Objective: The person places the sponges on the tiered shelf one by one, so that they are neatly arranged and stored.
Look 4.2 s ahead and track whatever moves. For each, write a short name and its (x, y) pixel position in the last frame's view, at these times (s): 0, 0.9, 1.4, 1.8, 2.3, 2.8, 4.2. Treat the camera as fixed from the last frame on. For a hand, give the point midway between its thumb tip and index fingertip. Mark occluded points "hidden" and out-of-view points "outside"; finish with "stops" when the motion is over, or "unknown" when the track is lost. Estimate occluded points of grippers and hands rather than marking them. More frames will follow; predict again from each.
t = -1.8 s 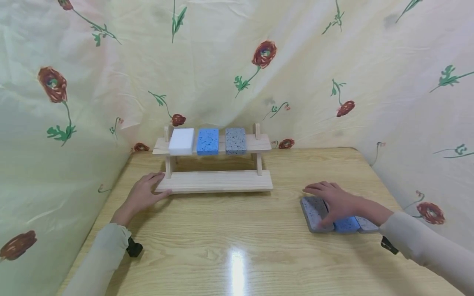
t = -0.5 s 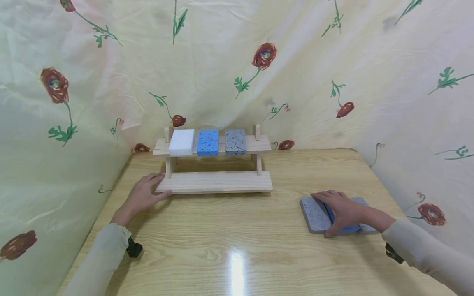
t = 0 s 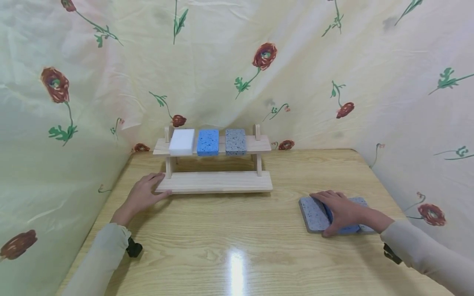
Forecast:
gray speckled sponge: (315, 215) (308, 210) (303, 206) (300, 203) (296, 199) (288, 195) (258, 187)
right hand: (324, 214) (316, 210) (311, 206) (308, 202) (304, 199) (296, 194) (267, 186)

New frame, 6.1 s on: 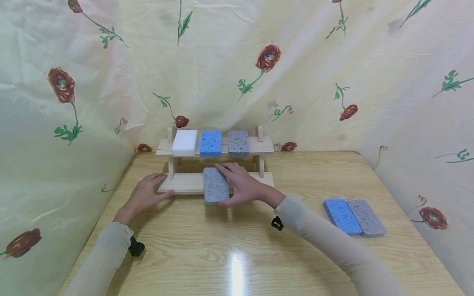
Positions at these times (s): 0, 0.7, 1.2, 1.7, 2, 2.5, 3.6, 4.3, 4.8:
gray speckled sponge: (216, 186) (204, 184) (196, 183) (191, 183) (190, 182) (186, 181) stops
right hand: (225, 183) (212, 182) (205, 182) (201, 181) (199, 180) (195, 180) stops

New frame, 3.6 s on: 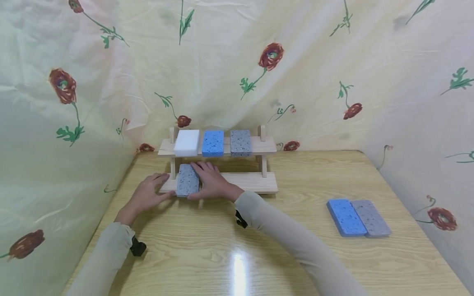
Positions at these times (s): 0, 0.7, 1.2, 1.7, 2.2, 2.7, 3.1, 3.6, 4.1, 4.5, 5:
right hand: (196, 179) (195, 180) (195, 180) (196, 180) (196, 179) (196, 180) (197, 180) (202, 183) (215, 186) (230, 189) (250, 191)

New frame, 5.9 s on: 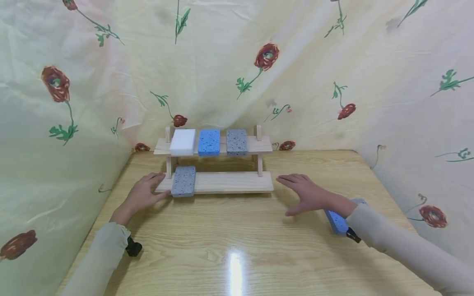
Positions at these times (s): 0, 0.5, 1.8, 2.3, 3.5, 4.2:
blue speckled sponge: (339, 220) (339, 220) (342, 218) (341, 218) (336, 214) (326, 209)
right hand: (289, 196) (311, 204) (340, 214) (343, 216) (340, 212) (332, 207)

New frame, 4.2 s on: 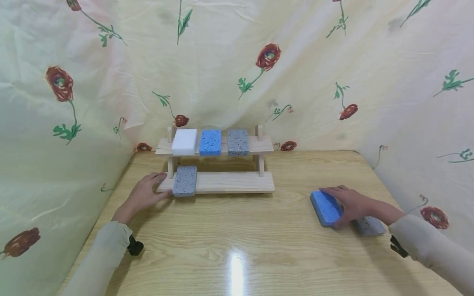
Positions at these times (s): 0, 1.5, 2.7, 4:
blue speckled sponge: (327, 208) (308, 197) (289, 193) (273, 189)
right hand: (334, 208) (315, 197) (296, 192) (281, 188)

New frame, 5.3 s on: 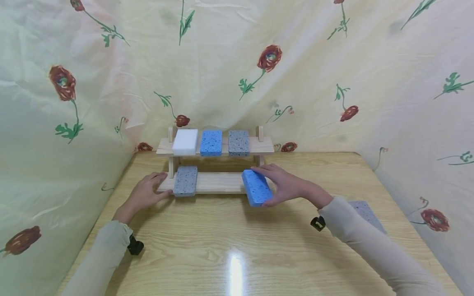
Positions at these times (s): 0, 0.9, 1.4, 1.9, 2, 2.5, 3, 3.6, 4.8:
blue speckled sponge: (258, 187) (244, 184) (237, 183) (232, 186) (231, 186) (226, 184) (223, 183) (219, 182) hidden
right hand: (265, 186) (251, 183) (244, 183) (238, 184) (237, 185) (232, 183) (228, 182) (225, 181) unknown

